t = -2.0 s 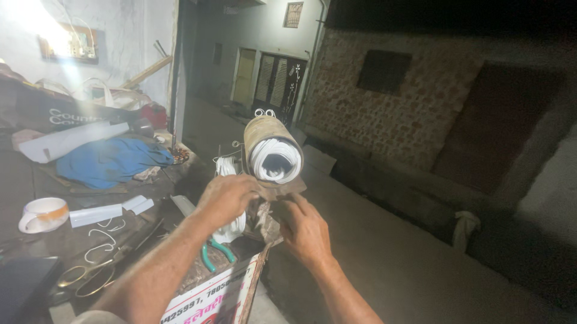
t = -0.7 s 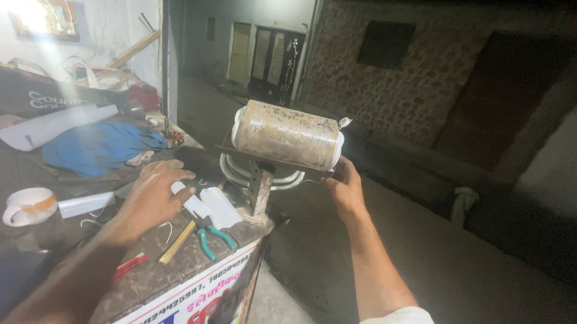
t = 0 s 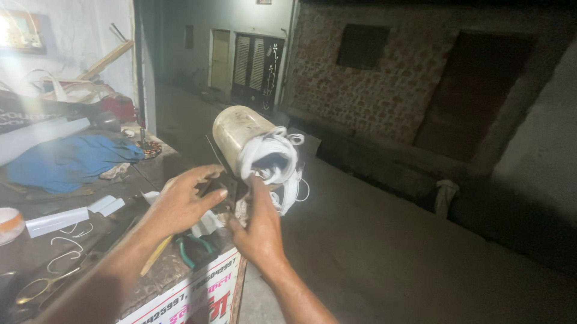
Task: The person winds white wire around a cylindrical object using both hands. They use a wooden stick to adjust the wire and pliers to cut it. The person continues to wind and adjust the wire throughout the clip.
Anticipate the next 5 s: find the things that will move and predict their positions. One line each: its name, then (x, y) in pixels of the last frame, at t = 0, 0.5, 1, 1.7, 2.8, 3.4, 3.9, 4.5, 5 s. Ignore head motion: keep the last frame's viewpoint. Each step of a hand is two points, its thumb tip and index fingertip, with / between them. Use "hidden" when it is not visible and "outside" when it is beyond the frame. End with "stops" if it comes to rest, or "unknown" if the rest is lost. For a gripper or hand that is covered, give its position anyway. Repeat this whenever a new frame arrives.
folded white insulation paper strip: (209, 222) (209, 222) (209, 222) (209, 222) (166, 193) (248, 263) (246, 275) (234, 299) (290, 254)
left hand: (223, 194)/(220, 169) (229, 185)/(212, 148) (241, 165)/(229, 128) (168, 221)/(164, 203) (168, 203)/(161, 200) (242, 298)/(246, 281) (229, 292)/(228, 275) (221, 286)/(225, 274) (229, 187)/(214, 161)
right hand: (230, 215)/(255, 173) (282, 195)/(286, 180) (262, 197)/(261, 178) (288, 235)/(290, 222) outside (270, 252)/(250, 252) (250, 287)/(240, 264) (261, 299)/(264, 291) (313, 271)/(304, 248)

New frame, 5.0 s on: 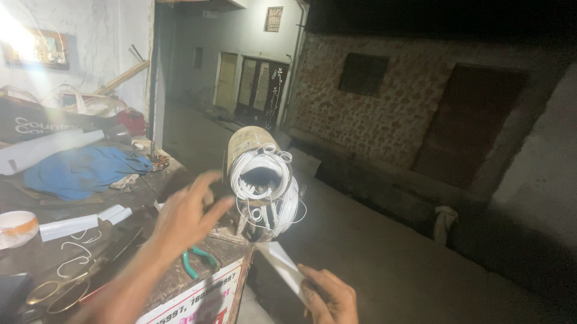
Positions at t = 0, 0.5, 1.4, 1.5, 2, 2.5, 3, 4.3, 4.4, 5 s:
folded white insulation paper strip: (287, 268) (310, 227) (311, 217) (304, 208) (296, 199) (299, 189) (299, 188) hidden hidden hidden
left hand: (231, 202)/(218, 176) (254, 186)/(259, 146) (264, 173)/(274, 155) (266, 174)/(277, 154) (280, 177)/(280, 148) (239, 135)/(216, 120) (235, 129)/(233, 142) (289, 179)/(264, 142) (280, 178)/(265, 146) (244, 174)/(246, 142)
right hand: (309, 290)/(301, 266) (326, 244)/(320, 226) (325, 230)/(321, 214) (320, 224)/(314, 207) (310, 204)/(304, 190) (316, 198)/(308, 190) (308, 198)/(303, 187) (273, 197)/(277, 188) (278, 198)/(279, 185) (272, 218)/(272, 196)

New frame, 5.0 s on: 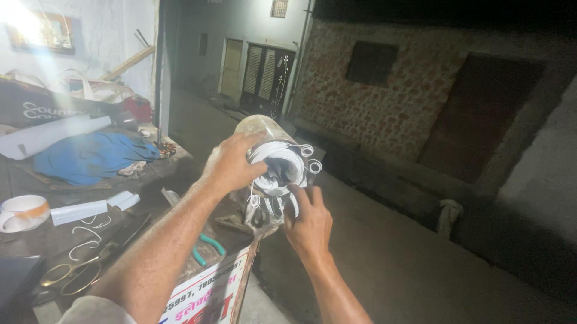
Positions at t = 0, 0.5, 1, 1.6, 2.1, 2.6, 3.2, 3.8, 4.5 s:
folded white insulation paper strip: (172, 198) (172, 198) (172, 198) (169, 200) (236, 224) (259, 267) (257, 249) (277, 247) (282, 240)
left hand: (263, 164)/(265, 133) (261, 167)/(265, 134) (199, 181)/(194, 162) (187, 215)/(180, 214) (225, 274)/(228, 266) (240, 263)/(235, 240) (246, 234)/(248, 230) (241, 196)/(246, 196) (243, 197)/(246, 200)
right hand: (290, 208)/(290, 187) (287, 206)/(282, 184) (295, 296)/(295, 268) outside (263, 268)/(279, 229) (260, 265)/(252, 266) (264, 257)/(263, 250) (282, 249)/(278, 248) (288, 240)/(290, 221)

